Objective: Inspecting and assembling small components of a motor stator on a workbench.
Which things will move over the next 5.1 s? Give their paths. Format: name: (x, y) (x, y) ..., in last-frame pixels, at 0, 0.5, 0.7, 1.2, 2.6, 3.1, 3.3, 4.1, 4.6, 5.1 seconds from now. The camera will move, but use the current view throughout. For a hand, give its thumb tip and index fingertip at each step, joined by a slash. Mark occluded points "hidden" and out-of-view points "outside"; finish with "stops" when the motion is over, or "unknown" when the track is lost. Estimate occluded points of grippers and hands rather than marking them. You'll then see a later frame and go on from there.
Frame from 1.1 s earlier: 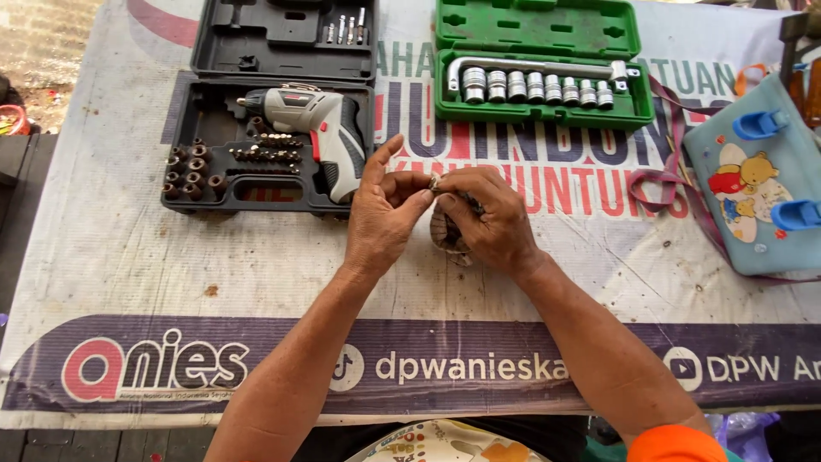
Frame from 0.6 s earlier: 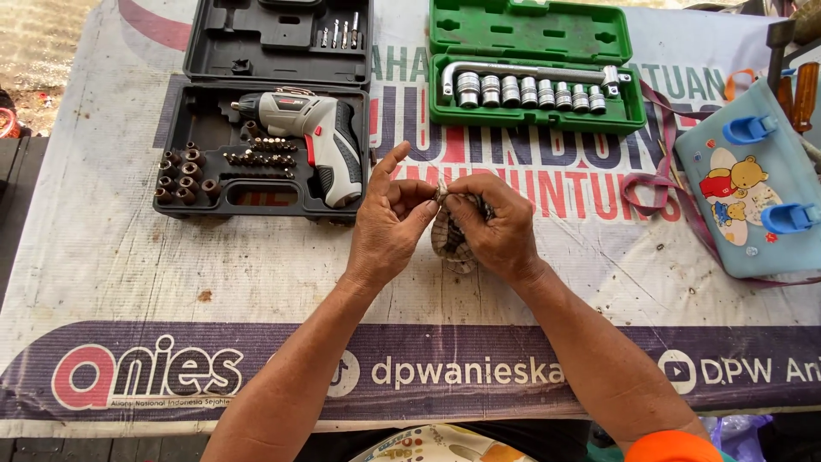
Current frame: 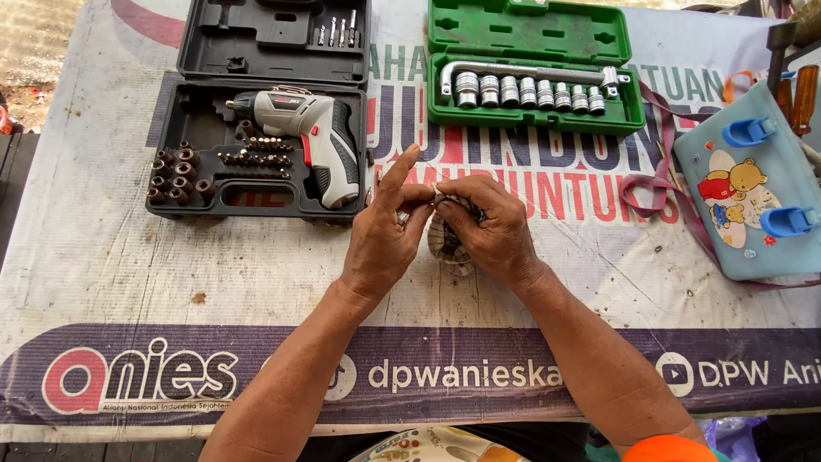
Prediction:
left hand: (429, 205)/(413, 149) (428, 199)/(413, 148) (418, 193)/(409, 151) (425, 198)/(407, 146) (434, 200)/(435, 185) (442, 207)/(436, 188) (440, 205)/(437, 190) (432, 194)/(430, 181) (430, 194)/(424, 185) (427, 196)/(414, 169)

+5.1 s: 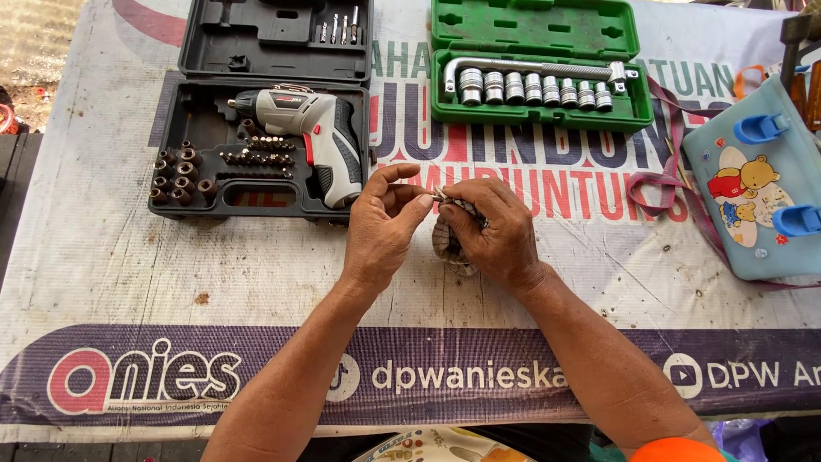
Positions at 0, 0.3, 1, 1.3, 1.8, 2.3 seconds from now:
left hand: (430, 196)/(417, 168) (428, 195)/(415, 168) (424, 196)/(431, 170) (420, 193)/(418, 162) (424, 196)/(407, 153) (435, 200)/(438, 185)

